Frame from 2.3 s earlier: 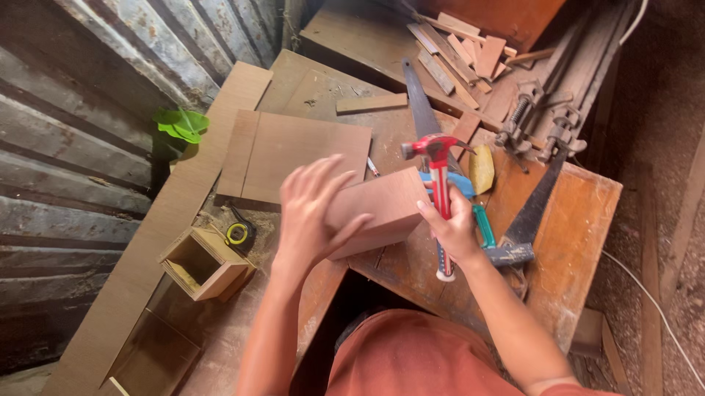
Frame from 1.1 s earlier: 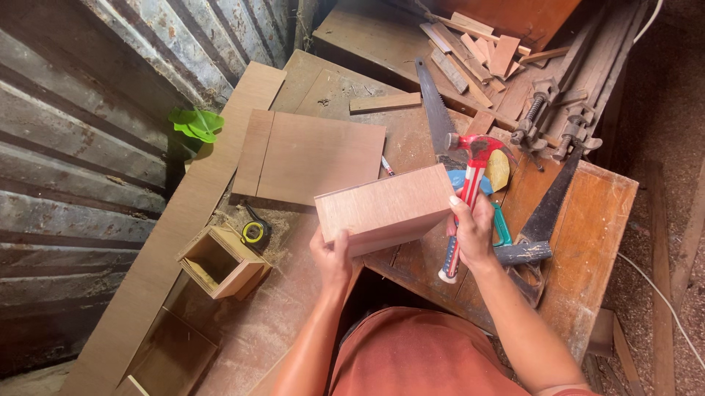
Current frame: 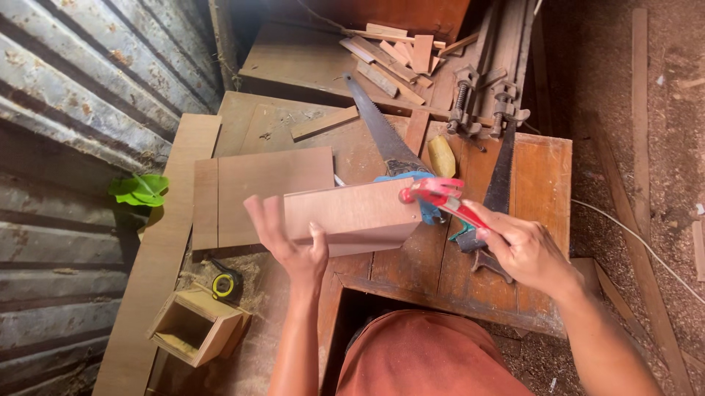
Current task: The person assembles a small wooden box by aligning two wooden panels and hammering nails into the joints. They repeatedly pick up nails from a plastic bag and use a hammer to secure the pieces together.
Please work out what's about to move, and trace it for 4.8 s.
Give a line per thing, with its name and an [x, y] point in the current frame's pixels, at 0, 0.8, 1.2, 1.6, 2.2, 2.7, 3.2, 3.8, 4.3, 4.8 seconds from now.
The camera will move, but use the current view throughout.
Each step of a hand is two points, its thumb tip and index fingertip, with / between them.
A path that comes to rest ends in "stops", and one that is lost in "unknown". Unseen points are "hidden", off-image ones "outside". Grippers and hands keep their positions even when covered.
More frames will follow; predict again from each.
flat rectangular plywood box: [352, 218] [355, 212] [353, 210] [352, 209] [354, 217] [347, 214] [349, 211] [341, 230] [331, 251] [353, 258]
red claw hammer: [460, 210] [484, 200] [469, 202] [474, 193] [457, 225] [505, 194] [409, 198] [378, 194] [385, 207] [442, 232]
left hand: [315, 223]/[290, 200] [397, 227]/[390, 178] [394, 225]/[390, 180] [392, 227]/[390, 181] [394, 233]/[393, 190] [393, 222]/[381, 180] [336, 231]/[301, 182] [321, 201]/[298, 192] [373, 244]/[352, 215] [418, 258]/[413, 249]
right hand: [483, 234]/[471, 199] [501, 223]/[483, 193] [489, 242]/[476, 211] [493, 234]/[482, 206] [482, 255]/[469, 223] [486, 214]/[484, 197] [408, 203]/[406, 192] [391, 203]/[384, 194] [391, 215]/[385, 210] [439, 249]/[444, 239]

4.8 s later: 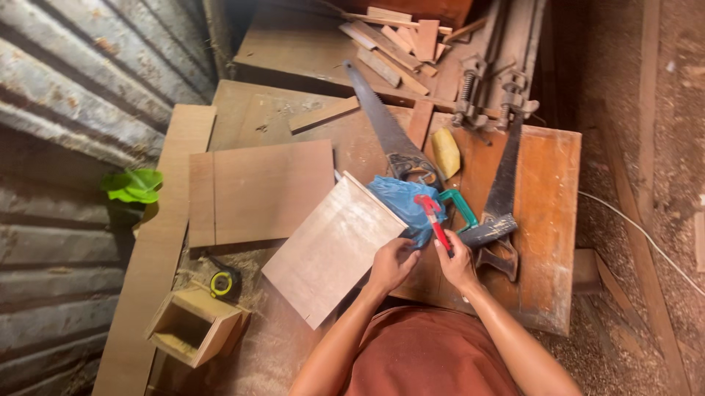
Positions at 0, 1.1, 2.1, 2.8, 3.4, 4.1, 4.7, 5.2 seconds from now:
flat rectangular plywood box: [334, 249] [334, 249] [334, 249] [334, 249] [334, 249] [334, 249] [361, 262] [356, 262]
red claw hammer: [438, 231] [481, 197] stops
blue plastic bag of nails: [405, 206] [470, 197] [513, 193] [501, 190] [498, 198] [485, 203] [458, 217] [446, 221]
left hand: [416, 253]/[411, 244] [426, 211]/[424, 209] [443, 182]/[444, 186] [443, 190]/[443, 194] [459, 192]/[459, 197] [444, 190]/[445, 192] [403, 202]/[380, 199] [396, 198]/[380, 198]
right hand: [437, 242]/[442, 231] [440, 236]/[442, 220] [430, 216]/[435, 200] [443, 208]/[442, 199] [448, 206]/[448, 196] [451, 215]/[450, 202] [459, 232]/[454, 230] [443, 225]/[443, 226]

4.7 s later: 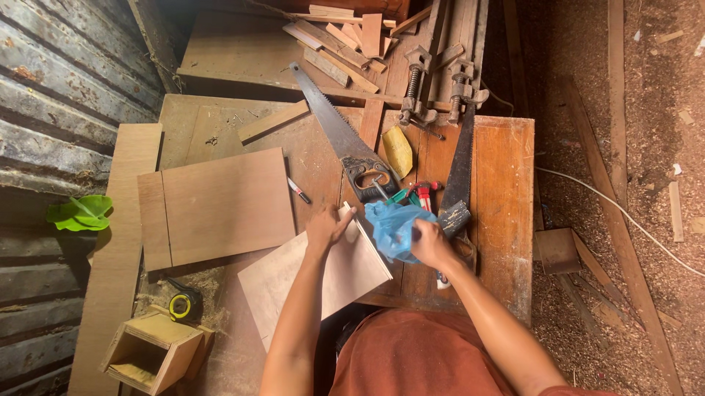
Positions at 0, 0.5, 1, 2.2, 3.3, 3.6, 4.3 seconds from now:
flat rectangular plywood box: [314, 277] [306, 278] [271, 286] [71, 387] outside outside outside
blue plastic bag of nails: [397, 228] [379, 236] [367, 221] [285, 256] stops
left hand: [354, 212]/[334, 209] [348, 207]/[334, 208] [322, 205]/[310, 208] [191, 267]/[183, 269] [177, 283]/[173, 283] [191, 300]/[198, 292] [191, 324]/[173, 307]
right hand: [411, 237]/[407, 235] [389, 234]/[389, 235] [374, 203]/[377, 200] [225, 276]/[223, 269] [237, 291]/[227, 228] [246, 279]/[217, 227] [246, 280]/[215, 232]

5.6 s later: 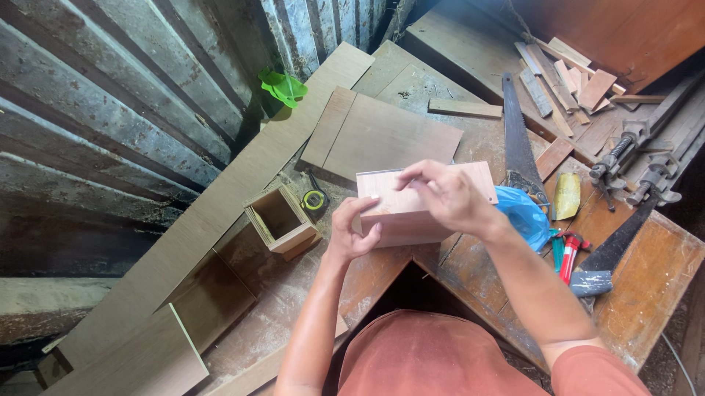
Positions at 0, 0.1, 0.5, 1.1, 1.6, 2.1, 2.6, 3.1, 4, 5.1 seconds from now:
small metal nail: hidden [379, 199] [365, 204] [364, 203] [365, 203] [366, 204] [364, 204] [366, 208] [367, 209] [374, 213]
left hand: [379, 226]/[375, 200] [376, 225]/[375, 199] [372, 226]/[374, 201] [373, 226]/[375, 203] [376, 213]/[364, 201] [378, 214]/[373, 208] [377, 219]/[361, 201] [364, 216]/[367, 207] [360, 217]/[365, 206] [375, 218]/[372, 211]
right hand: [413, 182]/[402, 176] [394, 197]/[388, 193] [375, 206]/[370, 200] [376, 207]/[372, 200] [375, 207]/[373, 200] [377, 207]/[374, 200] [376, 208]/[373, 200] [375, 212]/[370, 206] [378, 212]/[374, 206] [379, 216]/[380, 210]

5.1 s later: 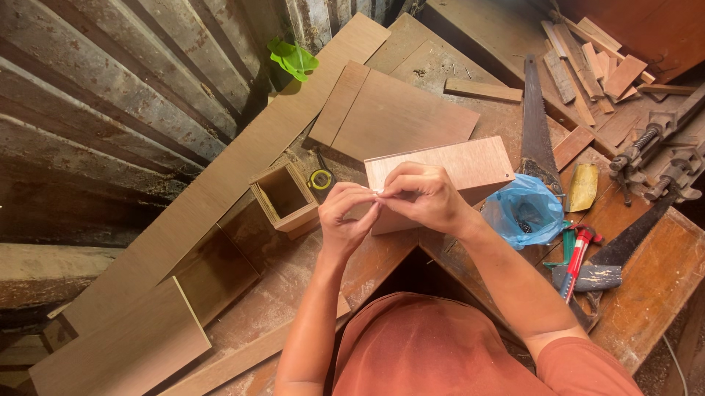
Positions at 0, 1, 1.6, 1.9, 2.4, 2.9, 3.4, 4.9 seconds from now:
flat rectangular plywood box: [438, 181] [437, 181] [452, 185] [508, 196] [543, 211] [542, 211] [540, 210] [550, 218]
red claw hammer: [575, 261] [575, 261] [575, 261] [575, 261] [575, 261] [570, 276] [591, 263] [626, 230]
small metal nail: [378, 197] [379, 199] [390, 197] [443, 198] [475, 198] [475, 200] [473, 199] [482, 202]
left hand: [380, 202]/[377, 194] [383, 201]/[377, 199] [396, 200]/[394, 199] [444, 198]/[440, 197] [476, 202]/[474, 199] [476, 202]/[474, 198] [475, 203]/[472, 201] [482, 204]/[481, 200]
right hand: [383, 200]/[384, 193] [409, 197]/[422, 173] [522, 180]/[504, 192] [580, 212]/[567, 196] [650, 277]/[617, 257] [539, 292]/[564, 288] [562, 280]/[577, 275] [602, 259]/[610, 246]

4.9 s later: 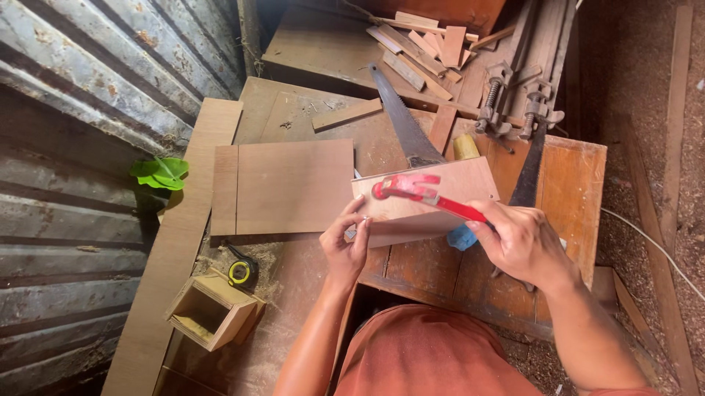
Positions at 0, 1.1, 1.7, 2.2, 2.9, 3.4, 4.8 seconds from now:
red claw hammer: [449, 205] [429, 207] [433, 211] [429, 221] [432, 224] [435, 228] [429, 223]
left hand: [367, 219]/[363, 217] [367, 220]/[363, 216] [368, 224]/[370, 211] [370, 225]/[357, 210] [380, 222]/[359, 195] [381, 222]/[358, 195] [379, 228]/[355, 200]
right hand: [472, 219]/[472, 205] [463, 224]/[462, 206] [464, 226]/[461, 210] [458, 236]/[454, 217] [468, 237]/[463, 220] [471, 241]/[470, 224] [465, 243]/[459, 225]

